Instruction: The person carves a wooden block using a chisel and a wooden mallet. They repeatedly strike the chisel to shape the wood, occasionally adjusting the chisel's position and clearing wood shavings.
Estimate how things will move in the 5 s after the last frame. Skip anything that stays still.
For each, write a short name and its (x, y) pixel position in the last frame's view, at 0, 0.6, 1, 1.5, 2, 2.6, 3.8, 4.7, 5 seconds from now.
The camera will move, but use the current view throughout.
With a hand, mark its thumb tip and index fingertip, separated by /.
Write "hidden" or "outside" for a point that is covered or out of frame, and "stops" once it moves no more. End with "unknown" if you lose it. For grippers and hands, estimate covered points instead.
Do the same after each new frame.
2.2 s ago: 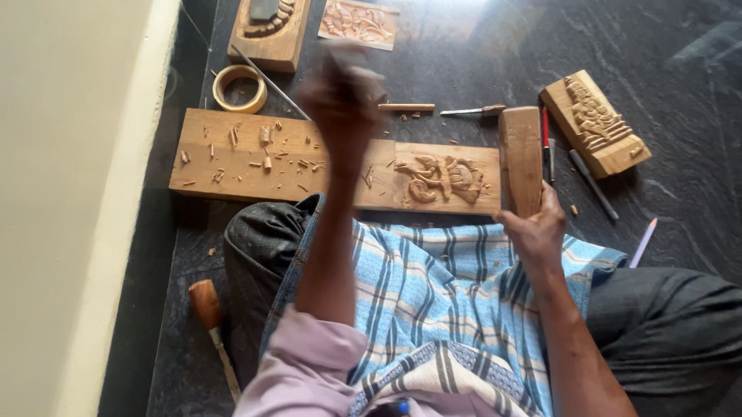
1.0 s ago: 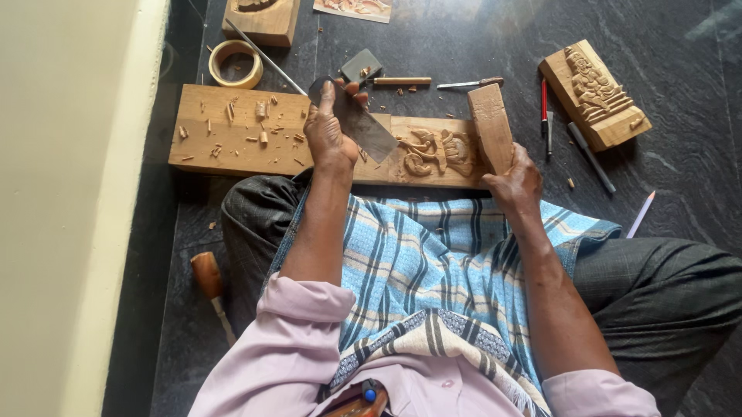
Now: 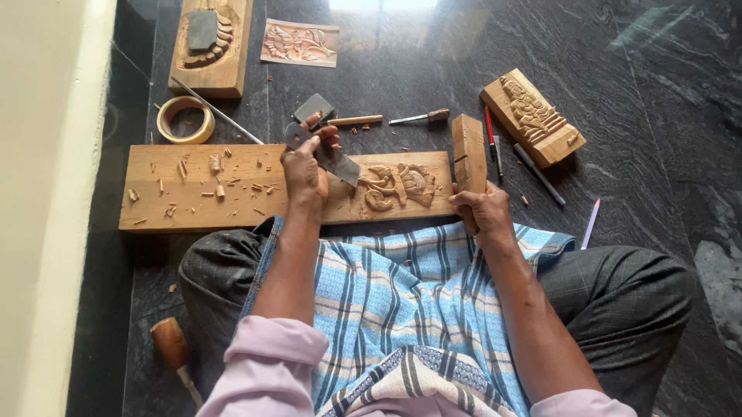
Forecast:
flat steel chisel blade: (323, 155) (313, 159) (327, 159) (318, 157) (297, 166) (295, 163) (270, 154) (228, 149) (231, 149)
rectangular wooden mallet: (470, 166) (492, 168) (470, 181) (475, 183) (464, 179) stops
wooden block with floral carving: (373, 188) (373, 188) (373, 188) (373, 188) (373, 188) (372, 191) (390, 191) (389, 153) (397, 217)
left hand: (317, 139)/(317, 119) (311, 148)/(314, 138) (324, 151)/(329, 140) (309, 144)/(317, 138) (289, 153)/(295, 143) (295, 155)/(296, 141) (271, 145)/(270, 130) (230, 139)/(222, 118) (236, 140)/(225, 121)
right hand: (453, 197)/(458, 185) (469, 191)/(470, 182) (453, 208)/(462, 199) (456, 207)/(462, 200) (465, 205)/(487, 183) (418, 230)/(422, 173) (432, 232)/(424, 174) (407, 146)/(411, 141) (421, 214)/(414, 204)

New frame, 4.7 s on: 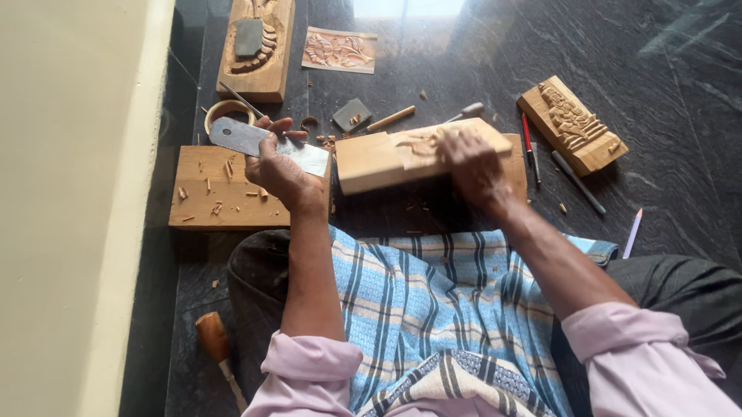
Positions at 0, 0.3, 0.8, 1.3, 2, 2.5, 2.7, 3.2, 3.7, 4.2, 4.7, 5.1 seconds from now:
flat steel chisel blade: (270, 146) (273, 147) (271, 146) (272, 145) (278, 148) (360, 155) (342, 161) (356, 155) (502, 143) (495, 153) (492, 152) (488, 150)
rectangular wooden mallet: (515, 181) (515, 181) (515, 181) (515, 181) (515, 181) (517, 197) (532, 190) (622, 153) (666, 124) (663, 111) (655, 114) (649, 104)
wooden block with floral carving: (422, 154) (429, 219) (423, 152) (422, 169) (403, 191) (399, 197) stops
left hand: (273, 137)/(266, 116) (278, 137)/(268, 119) (275, 137)/(269, 119) (276, 136)/(267, 117) (276, 136)/(279, 124) (356, 139)/(361, 127) (334, 143)/(338, 139) (364, 129)/(373, 142) (524, 138)/(526, 132) (519, 152)/(515, 146) (519, 142)/(512, 145) (512, 138)/(506, 143)
right hand: (442, 148)/(446, 143) (455, 217)/(448, 206) (455, 161)/(449, 147) (422, 204)/(414, 136) (407, 214)/(407, 150) (499, 215)/(523, 201) (512, 201)/(516, 202) (583, 171)/(583, 147) (614, 150)/(612, 149) (627, 137)/(626, 139) (619, 142)/(622, 142) (604, 142)/(616, 136)

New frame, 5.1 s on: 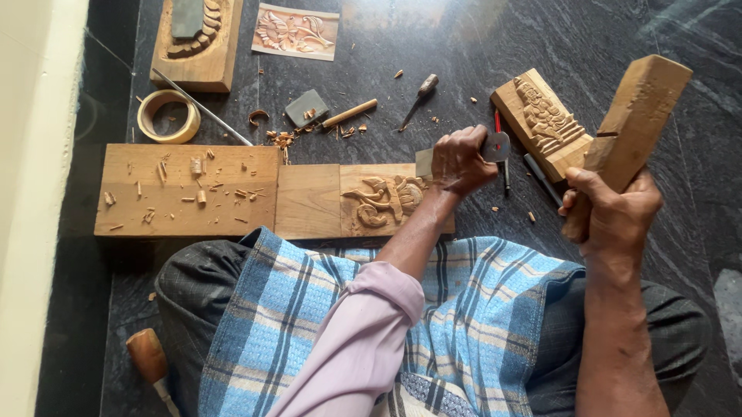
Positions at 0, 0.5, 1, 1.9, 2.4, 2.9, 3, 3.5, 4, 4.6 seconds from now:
rectangular wooden mallet: (626, 141) (615, 138) (533, 161) (530, 156) (587, 139) (531, 156) (584, 140) (529, 150) (570, 141) (525, 152)
right hand: (580, 165)/(596, 158) (562, 170)/(598, 151) (529, 192)/(578, 135) (526, 197)/(553, 144) (532, 181)/(569, 138) (519, 194)/(563, 139) (533, 183)/(571, 139) (517, 195)/(552, 142) (532, 184)/(571, 141) (526, 185)/(558, 139)

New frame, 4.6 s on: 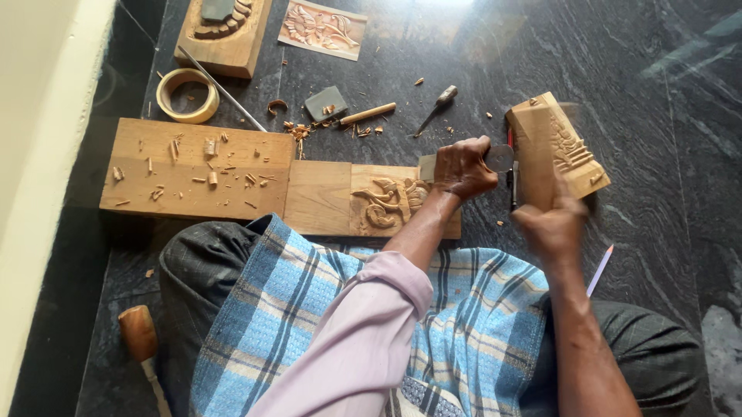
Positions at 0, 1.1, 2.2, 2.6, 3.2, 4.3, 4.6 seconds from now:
rectangular wooden mallet: (537, 169) (589, 157) (536, 160) (571, 166) (532, 165) (580, 150) (576, 147)
left hand: (496, 157)/(484, 156) (494, 152)/(479, 155) (485, 156)/(477, 154) (488, 158)/(477, 160) (484, 155)/(477, 157) (484, 153)/(477, 151) (482, 149)/(474, 150)
right hand: (534, 200)/(568, 161) (534, 196)/(579, 156) (526, 201)/(563, 150) (532, 199)/(569, 163) (525, 202)/(564, 157) (533, 194)/(578, 151) (525, 193)/(562, 144)

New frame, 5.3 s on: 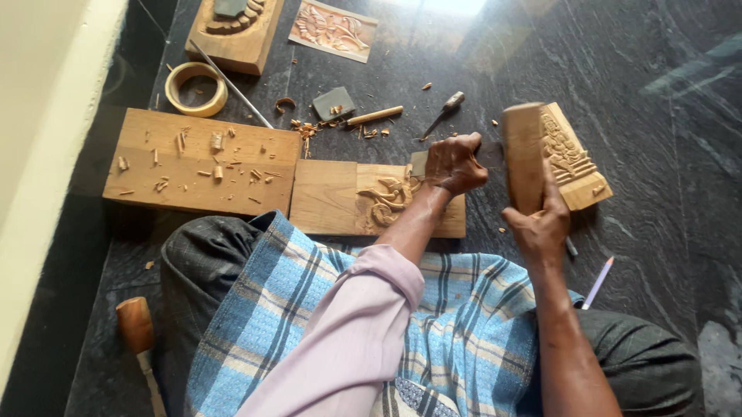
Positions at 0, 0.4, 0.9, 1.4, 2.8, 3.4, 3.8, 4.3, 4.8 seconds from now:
flat steel chisel blade: (457, 160) (457, 158) (490, 163) (462, 161) (458, 159) (454, 160) (454, 162) (450, 159) (445, 158)
rectangular wooden mallet: (526, 168) (561, 159) (591, 166) (590, 160) (526, 162) (549, 151) (523, 165) (542, 159) (552, 154)
left hand: (482, 156)/(476, 155) (480, 152)/(474, 154) (516, 160)/(507, 157) (484, 152)/(478, 155) (483, 155)/(477, 152) (478, 157)/(471, 155) (475, 157)/(469, 156) (474, 154)/(467, 152) (467, 154)/(461, 152)
right hand: (516, 207)/(555, 154) (517, 203)/(558, 154) (541, 194)/(580, 169) (542, 187)/(577, 171) (506, 197)/(544, 150) (508, 191)/(552, 148) stops

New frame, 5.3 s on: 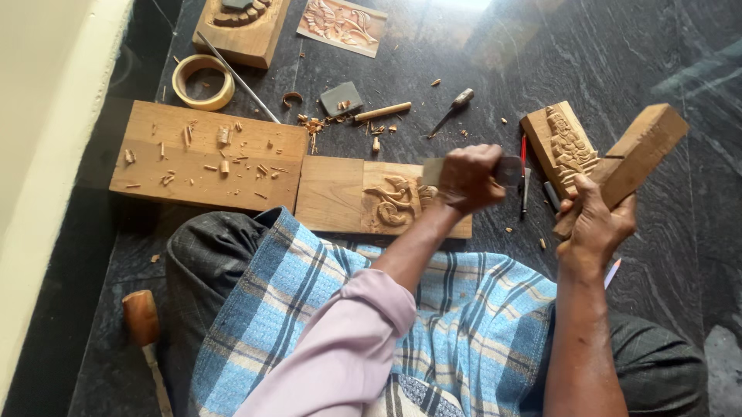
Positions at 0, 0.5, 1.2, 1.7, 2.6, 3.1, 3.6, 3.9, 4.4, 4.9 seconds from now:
flat steel chisel blade: (473, 170) (464, 161) (461, 163) (457, 163) (455, 162) (461, 162) (456, 167) stops
rectangular wooden mallet: (624, 168) (623, 151) (532, 160) (597, 158) (536, 156) (632, 150) (540, 164) (532, 163) (590, 158) (542, 168)
left hand: (506, 166)/(494, 168) (488, 156)/(481, 157) (488, 158)/(480, 159) (483, 159)/(475, 158) (482, 155)/(474, 156) (486, 158)/(479, 158) (485, 163)/(479, 163) stops
right hand: (582, 174)/(602, 171) (570, 171)/(606, 157) (513, 201)/(560, 156) (544, 190)/(597, 162) (511, 196)/(551, 158) (559, 187)/(607, 157) (516, 202)/(559, 165) (506, 204)/(551, 161) (527, 196)/(574, 159) (511, 207)/(560, 164)

